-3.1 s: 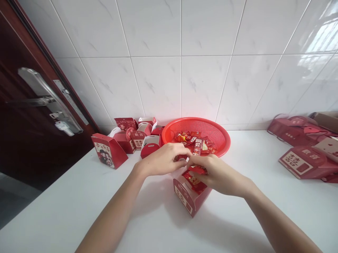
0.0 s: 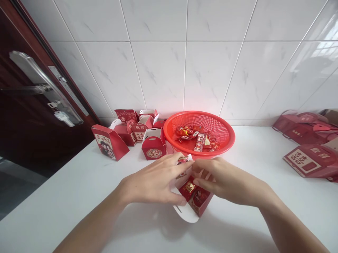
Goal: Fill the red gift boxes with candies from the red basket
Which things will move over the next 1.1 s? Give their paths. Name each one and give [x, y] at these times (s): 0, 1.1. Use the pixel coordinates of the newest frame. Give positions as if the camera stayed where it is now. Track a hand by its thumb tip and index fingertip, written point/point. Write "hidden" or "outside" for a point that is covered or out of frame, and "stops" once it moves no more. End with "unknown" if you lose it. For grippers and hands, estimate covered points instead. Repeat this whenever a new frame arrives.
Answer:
small red and white wrapped candy: [183, 162] [212, 174]
left hand: [185, 201]/[196, 171] [180, 192]/[186, 193]
right hand: [198, 176]/[193, 178] [215, 175]/[213, 183]

